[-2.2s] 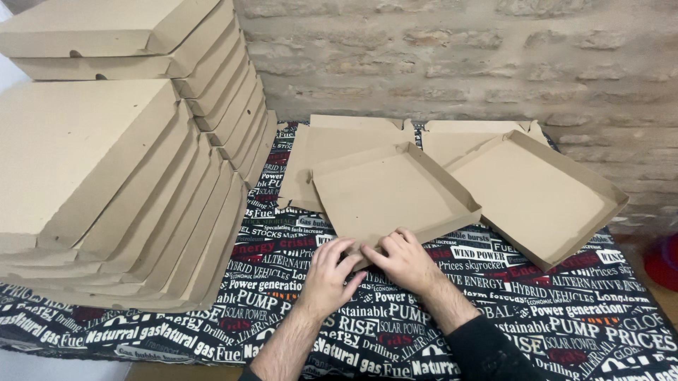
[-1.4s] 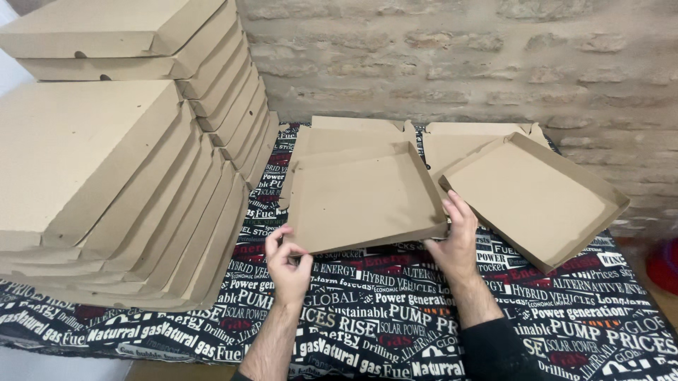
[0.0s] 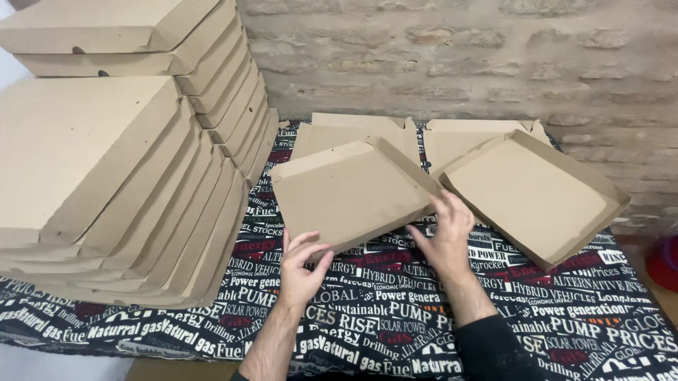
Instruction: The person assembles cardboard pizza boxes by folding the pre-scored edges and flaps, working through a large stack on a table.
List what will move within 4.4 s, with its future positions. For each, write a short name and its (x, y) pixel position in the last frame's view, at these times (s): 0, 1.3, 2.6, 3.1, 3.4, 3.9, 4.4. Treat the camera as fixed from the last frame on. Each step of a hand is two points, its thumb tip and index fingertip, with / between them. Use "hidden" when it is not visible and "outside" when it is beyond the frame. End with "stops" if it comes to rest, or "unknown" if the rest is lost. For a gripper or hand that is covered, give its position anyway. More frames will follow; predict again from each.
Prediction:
brown cardboard pizza box base: (355, 195) (390, 203) (386, 175) (338, 159) (349, 143) stops
brown cardboard pizza box lid: (534, 196) (534, 196) (534, 196) (534, 196) (534, 196) (532, 196) (413, 190)
left hand: (331, 253)/(330, 247) (356, 268)/(347, 263) (335, 253)/(332, 243) (345, 262)/(344, 264) (348, 264)/(345, 266) (348, 268)/(346, 270) (346, 259)/(336, 235)
right hand: (409, 228)/(421, 202) (366, 256)/(357, 250) (391, 165)/(384, 153) (359, 211)/(347, 202) (347, 212)/(348, 201) (480, 213)/(481, 212) (411, 238)/(404, 227)

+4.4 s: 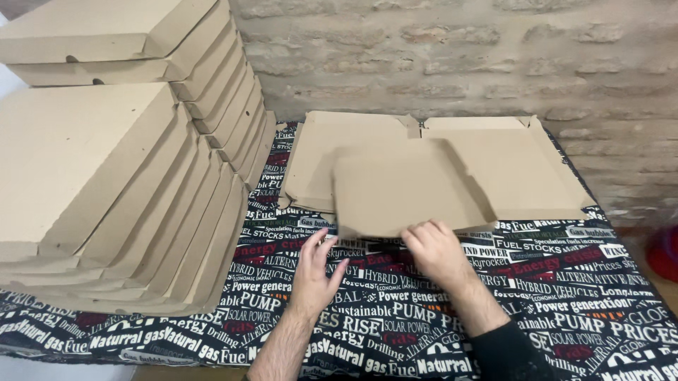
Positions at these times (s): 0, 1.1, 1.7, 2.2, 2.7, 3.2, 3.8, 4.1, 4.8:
brown cardboard pizza box lid: (411, 190) (380, 201) (386, 194) (397, 206) (381, 200) (372, 196) (368, 204) (365, 201) (384, 190)
left hand: (346, 261)/(336, 237) (341, 264)/(343, 260) (316, 247)/(292, 227) (366, 277)/(361, 268) (336, 260)/(334, 256) (312, 248)/(275, 231) (361, 287)/(358, 285) (360, 276)/(362, 260) (311, 245)/(278, 226)
right hand: (410, 237)/(403, 227) (395, 243)/(387, 232) (410, 237)/(407, 231) (380, 259)/(368, 256) (421, 234)/(426, 211) (427, 227)/(431, 223) (379, 260)/(371, 260) (381, 257)/(377, 254) (442, 214)/(445, 210)

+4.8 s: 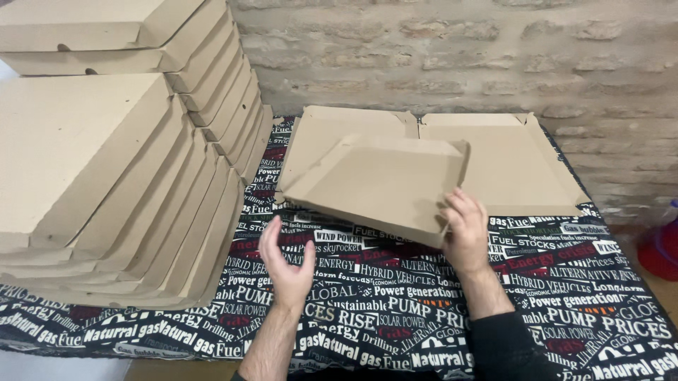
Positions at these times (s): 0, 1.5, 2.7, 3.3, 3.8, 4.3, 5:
brown cardboard pizza box lid: (381, 186) (393, 201) (476, 178) (496, 163) stops
left hand: (308, 241)/(274, 221) (363, 279)/(350, 276) (327, 253)/(306, 228) (333, 258)/(328, 249) (334, 260)/(331, 257) (334, 261)/(331, 263) (337, 263)/(334, 266)
right hand: (439, 212)/(442, 207) (371, 262)/(373, 261) (524, 201)/(524, 199) (514, 209)/(522, 212) (474, 215)/(472, 204) (481, 217)/(481, 209) (468, 218)/(471, 212)

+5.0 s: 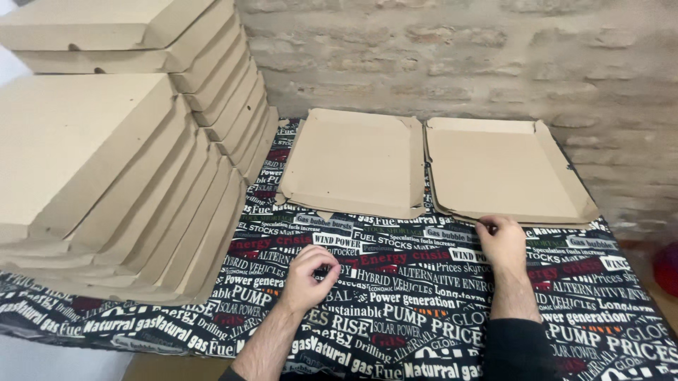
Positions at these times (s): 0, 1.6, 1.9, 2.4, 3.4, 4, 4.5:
brown cardboard pizza box lid: (503, 173) (451, 140) stops
brown cardboard pizza box lid: (70, 148) outside (69, 160) (371, 230) (361, 232) (362, 223) (394, 194)
left hand: (340, 265)/(337, 268) outside (171, 262)/(171, 255) (419, 297)/(423, 291) (301, 220)/(288, 221) (287, 223)/(270, 209) (301, 235)/(280, 190)

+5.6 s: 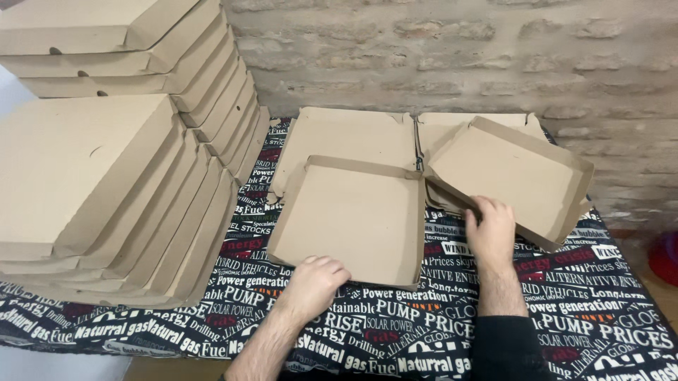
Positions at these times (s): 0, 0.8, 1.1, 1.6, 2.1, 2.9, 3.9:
brown cardboard pizza box base: (352, 220) (333, 203) (335, 202) (331, 207) (371, 197) (373, 200) (382, 191)
left hand: (332, 285)/(349, 281) (354, 281)/(347, 264) (352, 287)/(349, 282) (310, 278)/(312, 271) (290, 259)/(275, 235) (361, 278)/(352, 247) (370, 265)/(358, 235)
right hand: (467, 215)/(474, 200) (375, 255)/(354, 251) (375, 250)/(361, 250) (406, 225)/(437, 188) (389, 233)/(387, 240) (378, 251)/(366, 246) (385, 237)/(375, 235)

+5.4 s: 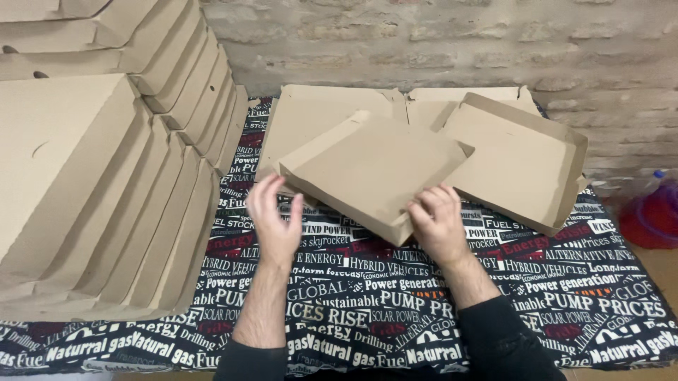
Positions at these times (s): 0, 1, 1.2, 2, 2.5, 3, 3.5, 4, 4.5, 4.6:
brown cardboard pizza box lid: (511, 160) (511, 160) (511, 160) (511, 160) (511, 160) (496, 158) (393, 171) (392, 170) (373, 165) (378, 171)
brown cardboard pizza box base: (376, 173) (368, 167) (371, 165) (308, 141) (325, 122) stops
left hand: (302, 199)/(287, 182) (342, 231)/(342, 229) (331, 227)/(331, 226) (360, 238)/(346, 244) (360, 237)/(346, 246) (353, 234)/(341, 243) (336, 222)/(345, 215) (362, 243)/(344, 235) (315, 219)/(315, 220) (309, 219)/(307, 221)
right hand: (410, 205)/(410, 199) (423, 204)/(439, 177) (444, 193)/(459, 178) (350, 176)/(339, 158) (374, 189)/(371, 185) (458, 183)/(453, 179) (382, 217)/(370, 216) (380, 222)/(362, 218) (440, 190)/(471, 161) (447, 190)/(465, 163)

